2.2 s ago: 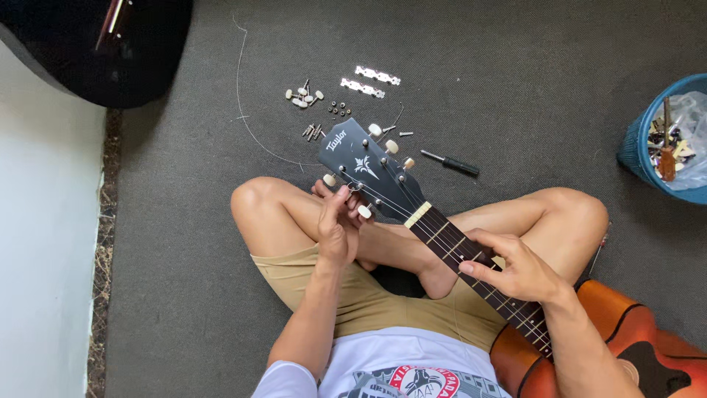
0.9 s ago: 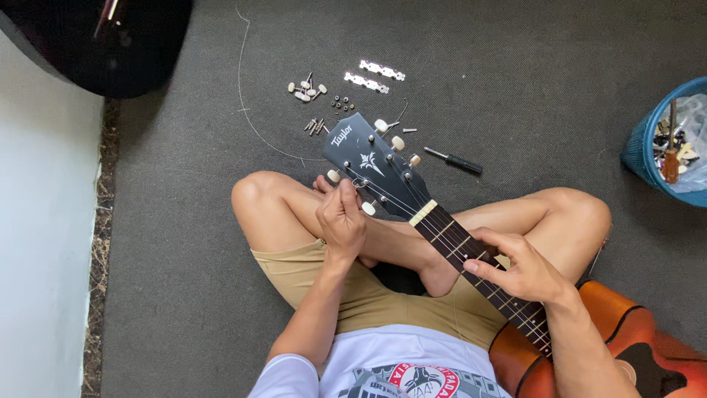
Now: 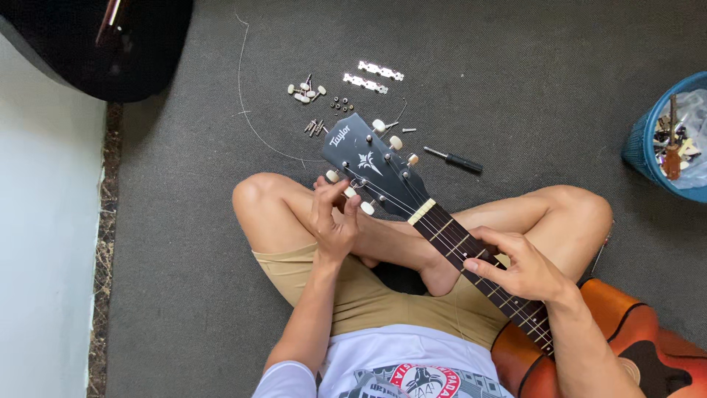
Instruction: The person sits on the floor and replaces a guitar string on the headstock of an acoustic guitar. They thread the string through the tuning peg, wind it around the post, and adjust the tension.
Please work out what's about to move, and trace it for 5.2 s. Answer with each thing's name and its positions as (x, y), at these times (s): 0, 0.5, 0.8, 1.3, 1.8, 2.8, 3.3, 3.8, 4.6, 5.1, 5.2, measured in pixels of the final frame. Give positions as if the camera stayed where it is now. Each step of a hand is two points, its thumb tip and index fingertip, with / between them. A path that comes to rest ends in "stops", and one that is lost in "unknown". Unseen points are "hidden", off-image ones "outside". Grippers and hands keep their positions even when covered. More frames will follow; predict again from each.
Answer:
left hand: (356, 191)/(344, 177) (345, 183)/(353, 200) (338, 179)/(352, 210) (356, 196)/(347, 182) (348, 184)/(356, 192) (353, 193)/(344, 177) (348, 186)/(350, 195) (342, 180)/(350, 202) (356, 193)/(346, 178) (342, 179)/(355, 201) (343, 179)/(356, 201)

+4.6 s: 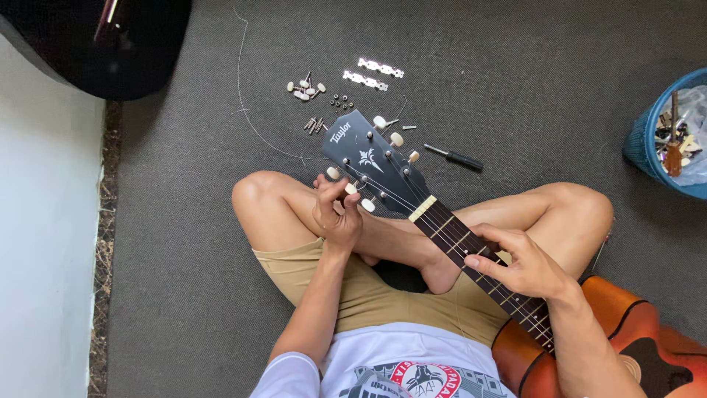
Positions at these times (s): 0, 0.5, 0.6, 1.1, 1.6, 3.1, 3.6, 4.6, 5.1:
left hand: (356, 192)/(346, 176) (342, 177)/(355, 199) (342, 177)/(356, 200) (353, 192)/(344, 179) (347, 185)/(351, 189) (354, 195)/(346, 189) (346, 188)/(350, 210) (348, 191)/(349, 199) (347, 189)/(353, 203)
right hand: (466, 259)/(456, 244) (466, 256)/(456, 243) (466, 257)/(456, 244) (466, 259)/(456, 244) (467, 261)/(460, 241) (470, 259)/(465, 249) (471, 260)/(464, 246) (469, 260)/(468, 252) (471, 261)/(470, 251)

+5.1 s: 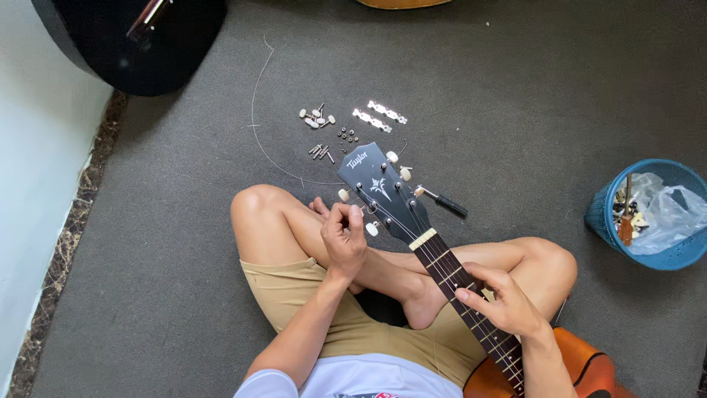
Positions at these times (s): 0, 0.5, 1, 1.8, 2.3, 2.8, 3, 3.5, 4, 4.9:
left hand: (354, 210)/(356, 224) (359, 219)/(352, 206) (353, 209)/(353, 224) (352, 208)/(355, 217) (356, 212)/(356, 215) (352, 204)/(355, 228) (352, 205)/(355, 227) (360, 218)/(354, 205) (352, 208)/(355, 223) (360, 217)/(354, 205)

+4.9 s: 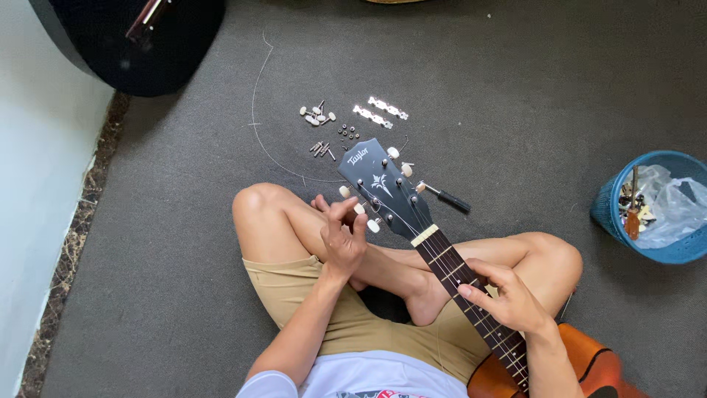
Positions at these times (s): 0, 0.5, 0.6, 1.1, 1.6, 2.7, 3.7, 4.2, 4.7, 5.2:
left hand: (361, 215)/(355, 202) (354, 206)/(354, 222) (355, 205)/(355, 222) (356, 212)/(354, 203) (360, 214)/(353, 207) (354, 206)/(356, 210) (353, 203)/(353, 225) (359, 214)/(354, 205) (359, 214)/(353, 205) (352, 202)/(351, 225)

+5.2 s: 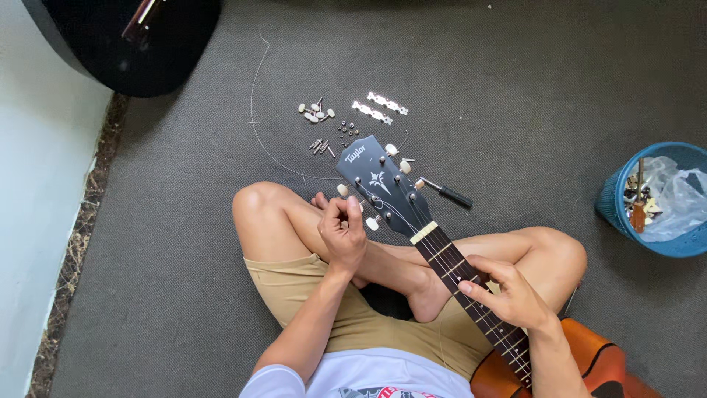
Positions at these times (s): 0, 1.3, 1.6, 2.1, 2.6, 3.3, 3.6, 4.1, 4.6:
left hand: (351, 200)/(350, 223) (353, 201)/(354, 217) (353, 201)/(353, 219) (357, 214)/(351, 203) (360, 211)/(351, 203) (354, 205)/(355, 219) (359, 203)/(361, 218) (357, 209)/(356, 219) (376, 204)/(380, 199)
right hand: (461, 286)/(456, 277) (461, 286)/(458, 279) (461, 286)/(457, 278) (461, 286)/(456, 277) (461, 286)/(459, 279) (467, 280)/(458, 253) (456, 230)/(457, 218) (391, 203)/(392, 202) (395, 188)/(389, 175)

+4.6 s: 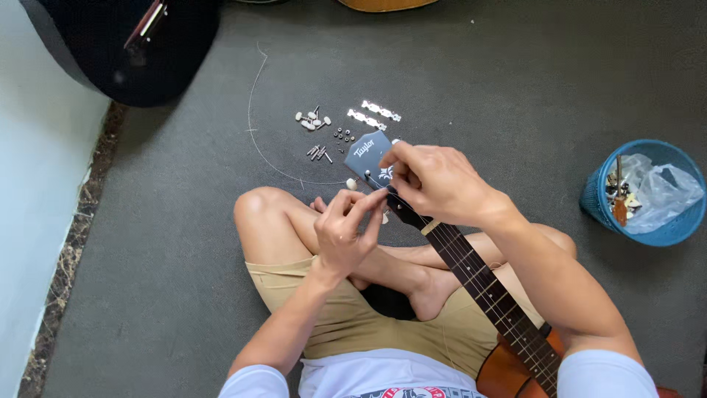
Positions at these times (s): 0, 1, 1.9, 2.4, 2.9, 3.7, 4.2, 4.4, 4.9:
orange acoustic guitar: (466, 263) (460, 266) (455, 265) (451, 266) (454, 265) (457, 267) (452, 268) stops
left hand: (381, 198)/(385, 191) (369, 200)/(379, 203) (362, 217)/(374, 221) (361, 218)/(372, 221) (371, 220)/(366, 221) (375, 230)/(367, 230) (324, 211)/(333, 220) (322, 210)/(339, 216) (326, 198)/(345, 213)
right hand: (397, 182)/(391, 170) (395, 190)/(388, 187) (384, 200)/(387, 197) (379, 190)/(380, 184) (378, 195)/(382, 197) (391, 193)/(390, 197) (442, 224)/(439, 200) (438, 258)/(441, 217) (434, 282)/(431, 261)

